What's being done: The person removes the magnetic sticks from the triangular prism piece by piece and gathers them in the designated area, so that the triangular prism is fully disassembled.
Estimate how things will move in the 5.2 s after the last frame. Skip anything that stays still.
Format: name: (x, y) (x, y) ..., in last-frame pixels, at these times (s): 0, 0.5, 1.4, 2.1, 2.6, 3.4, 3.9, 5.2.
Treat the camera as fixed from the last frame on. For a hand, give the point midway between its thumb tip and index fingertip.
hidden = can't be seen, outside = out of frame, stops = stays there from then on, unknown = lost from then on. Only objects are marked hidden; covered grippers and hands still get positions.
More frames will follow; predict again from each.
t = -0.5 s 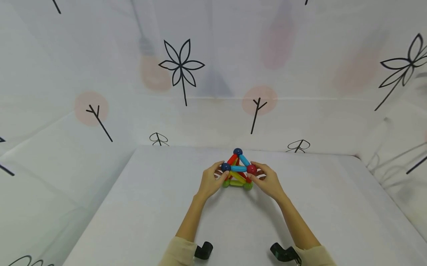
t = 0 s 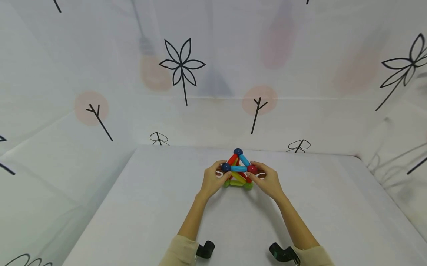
left hand: (235, 168) (235, 169) (240, 169) (247, 170) stops

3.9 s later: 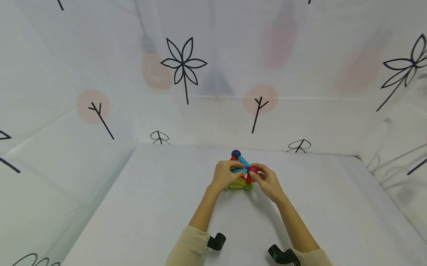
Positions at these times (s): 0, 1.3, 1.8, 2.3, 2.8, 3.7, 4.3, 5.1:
red magnetic ball: (253, 171) (252, 170) (253, 170) (253, 171) (252, 172) (257, 174) (263, 169) (279, 164)
left hand: (251, 170) (251, 169) (250, 169) (251, 170) (250, 171) (251, 171) (250, 171) (237, 170)
right hand: (257, 170) (255, 169) (256, 169) (255, 170) (255, 172) (258, 173) (267, 164) (285, 163)

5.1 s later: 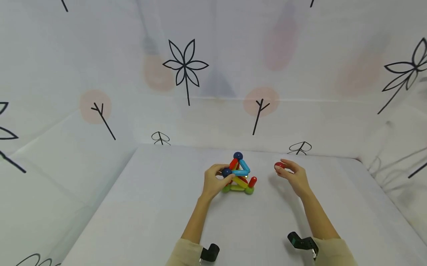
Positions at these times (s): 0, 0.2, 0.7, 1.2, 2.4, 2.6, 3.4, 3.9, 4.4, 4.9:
magnetic stick-and-ball prism: (238, 176) (238, 176) (238, 176) (238, 176) (238, 176) (238, 176) (237, 175) (228, 171) stops
red magnetic ball: (280, 166) (282, 165) (280, 165) (273, 162) stops
red magnetic stick: (253, 182) (252, 182) (252, 182) (252, 182) (252, 182) (252, 182) (253, 182) (245, 185) (239, 188) (240, 189)
light blue magnetic stick: (245, 166) (244, 166) (245, 166) (244, 165) (244, 165) (244, 166) (245, 166) (237, 165) stops
light blue magnetic stick: (240, 173) (240, 173) (239, 173) (240, 173) (240, 173) (240, 172) (239, 172) (227, 168) (222, 164) (222, 164)
left hand: (238, 172) (236, 171) (237, 171) (236, 171) (236, 171) (236, 171) (234, 170) (231, 179) (238, 184) (238, 187)
right hand: (285, 164) (288, 165) (287, 164) (281, 162) (276, 168) (264, 170) (258, 182) (252, 186) (246, 189) (248, 190)

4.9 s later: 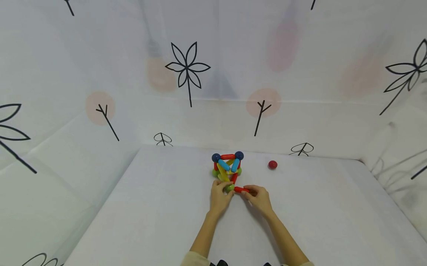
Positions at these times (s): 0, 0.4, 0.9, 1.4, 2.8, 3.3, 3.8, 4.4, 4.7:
red magnetic stick: (242, 190) (241, 190) (248, 185) (279, 180) (291, 167) stops
light blue magnetic stick: (236, 166) (236, 166) (235, 167) (235, 167) (235, 167) (235, 167) (236, 167) (238, 171) (240, 173)
right hand: (249, 191) (249, 191) (256, 187) (288, 180) (304, 170) (309, 167) (275, 170) (242, 177) (239, 179)

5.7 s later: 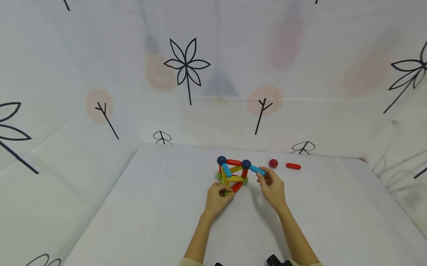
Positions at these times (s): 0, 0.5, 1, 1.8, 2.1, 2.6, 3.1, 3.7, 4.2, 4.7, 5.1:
magnetic stick-and-ball prism: (232, 174) (228, 173) (224, 172) stops
light blue magnetic stick: (258, 171) (252, 175) (249, 177) (250, 175) (250, 174) (256, 173) (273, 178) (296, 177) (293, 174) stops
light blue magnetic stick: (226, 170) (219, 163) stops
left hand: (239, 194) (231, 183) (241, 175) (246, 171) stops
right hand: (265, 172) (259, 176) (257, 179) (258, 177) (258, 175) (264, 175) (282, 179) (308, 177) (307, 174) (308, 172) (310, 171)

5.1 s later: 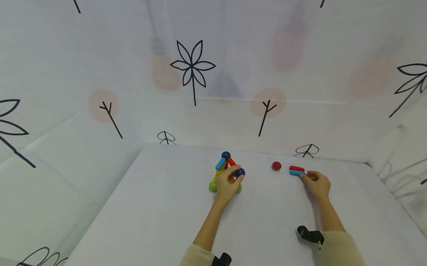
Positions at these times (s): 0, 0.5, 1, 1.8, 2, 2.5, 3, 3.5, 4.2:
magnetic stick-and-ball prism: (225, 172) (225, 172) (232, 173) (236, 177) (236, 177) (237, 179) (240, 182) (241, 187) (244, 186)
light blue magnetic stick: (221, 164) (221, 164) (227, 167) (228, 168) (228, 169) (229, 172) (236, 178) (241, 179) (246, 176)
left hand: (248, 172) (248, 172) (257, 174) (234, 155) (237, 156) (237, 160) (238, 165) (238, 170) (241, 177)
right hand: (313, 174) (309, 175) (270, 179) (261, 177) (260, 177) (250, 182) (243, 186) (250, 184) (255, 176)

